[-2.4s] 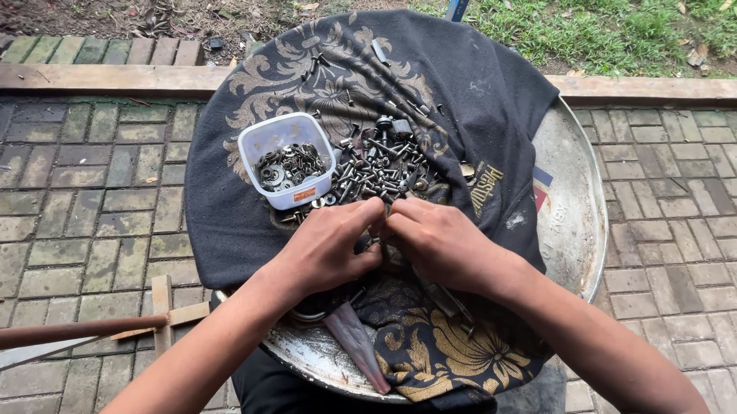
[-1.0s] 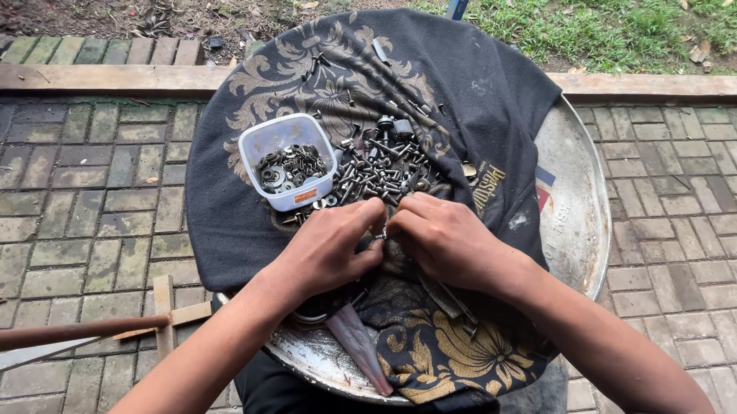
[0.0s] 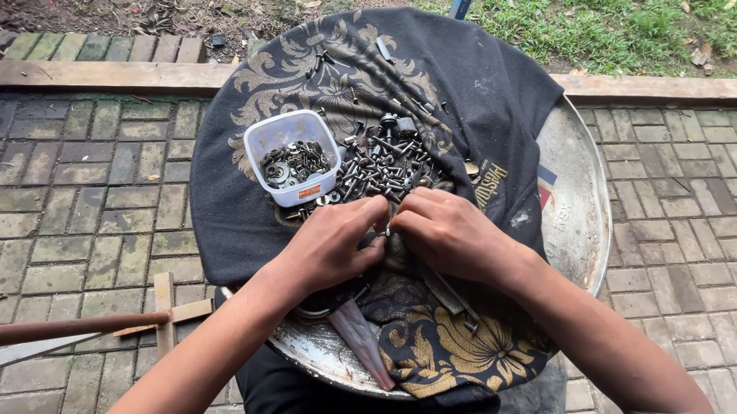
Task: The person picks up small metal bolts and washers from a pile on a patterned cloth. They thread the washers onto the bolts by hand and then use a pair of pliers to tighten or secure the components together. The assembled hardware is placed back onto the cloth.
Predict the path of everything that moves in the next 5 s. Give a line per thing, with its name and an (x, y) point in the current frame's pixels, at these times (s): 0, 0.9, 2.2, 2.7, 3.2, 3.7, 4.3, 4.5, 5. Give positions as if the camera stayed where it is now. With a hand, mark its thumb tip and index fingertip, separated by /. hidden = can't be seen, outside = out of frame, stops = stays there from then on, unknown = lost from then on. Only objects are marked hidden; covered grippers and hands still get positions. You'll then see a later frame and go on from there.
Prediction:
right hand: (398, 226)/(402, 231) (398, 230)/(402, 233) (397, 232)/(401, 235) (398, 232)/(402, 233) (403, 228)/(403, 227) (401, 228)/(405, 229) (422, 209)/(414, 197) (423, 207)/(418, 201) (427, 205)/(426, 198)

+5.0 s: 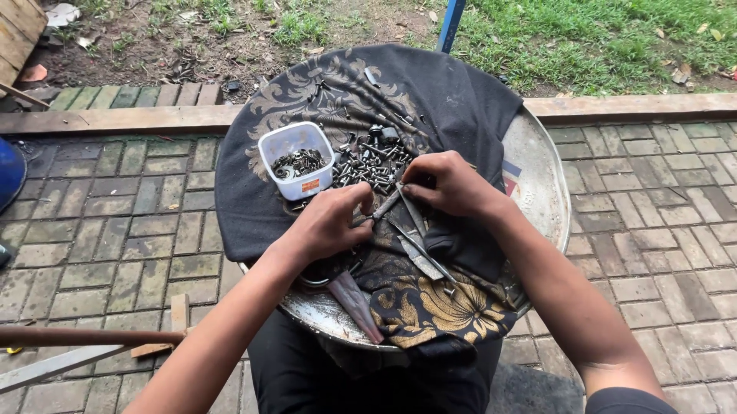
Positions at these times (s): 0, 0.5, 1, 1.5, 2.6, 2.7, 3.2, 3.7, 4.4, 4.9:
small metal bolt with washer: (371, 217) (374, 209) (401, 167) (387, 136) (381, 139) (380, 124) (409, 143) (412, 154) (416, 157) (416, 151)
left hand: (374, 224)/(367, 210) (375, 217)/(373, 201) (391, 181)/(394, 171) (383, 134)/(389, 130) (384, 146)/(388, 134) (380, 133)/(391, 122) (410, 143)/(420, 142) (408, 151)/(418, 146) (409, 148)/(415, 146) (406, 146)/(415, 139)
right hand: (406, 190)/(405, 184) (406, 184)/(407, 181) (411, 161)/(408, 160) (390, 140)/(390, 136) (394, 157)/(395, 144) (398, 156)/(398, 147) (416, 160)/(420, 149) (421, 172)/(424, 158) (428, 158)/(435, 153) (424, 159)/(438, 157)

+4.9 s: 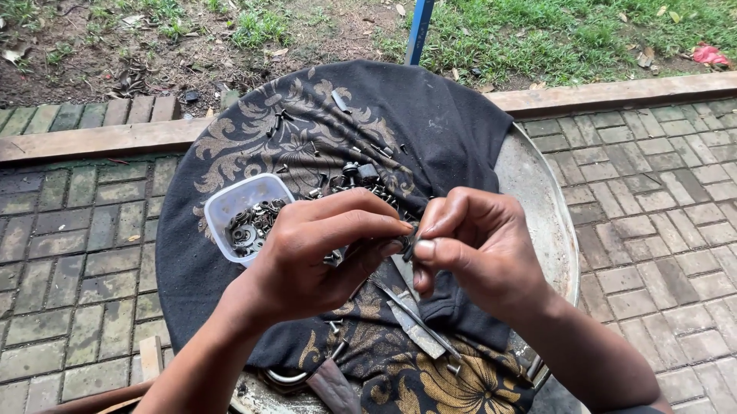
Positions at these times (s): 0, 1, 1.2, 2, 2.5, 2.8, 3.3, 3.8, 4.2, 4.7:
small metal bolt with washer: (409, 244) (412, 238) (411, 238) (435, 249) (434, 242) (428, 249) (433, 239) (437, 248) (399, 217) (373, 271)
left hand: (395, 244)/(406, 234) (393, 240)/(406, 228) (393, 238)/(407, 230) (396, 266)/(423, 242) (402, 271)/(421, 245) (398, 270)/(418, 244) (400, 260)/(416, 239) (417, 259)/(425, 237) (394, 225)/(396, 207) (366, 282)/(370, 278)
right hand: (419, 251)/(437, 244) (417, 240)/(448, 238) (418, 234)/(443, 232) (443, 237)/(454, 226) (443, 229)/(454, 218) (439, 236)/(452, 226) (443, 227)/(448, 212) (444, 242)/(444, 229) (392, 233)/(389, 220) (408, 320)/(431, 307)

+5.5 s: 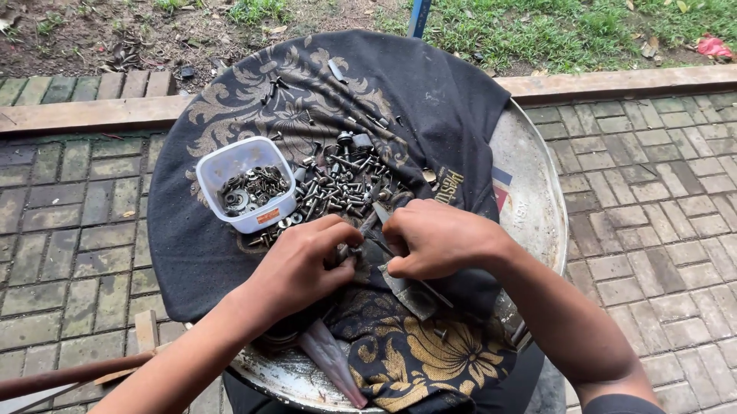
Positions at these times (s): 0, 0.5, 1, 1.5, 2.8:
thin metal rod tool: (412, 274) (386, 218) (391, 221) (373, 254) (367, 238)
left hand: (352, 264)/(353, 247) (338, 255)/(342, 245) (340, 249)/(344, 239) (339, 256)/(339, 247) (345, 258)/(337, 250)
right hand: (396, 261)/(410, 260) (382, 198)/(367, 201) (383, 231)/(374, 239) (383, 264)/(380, 273) (388, 252)/(381, 263)

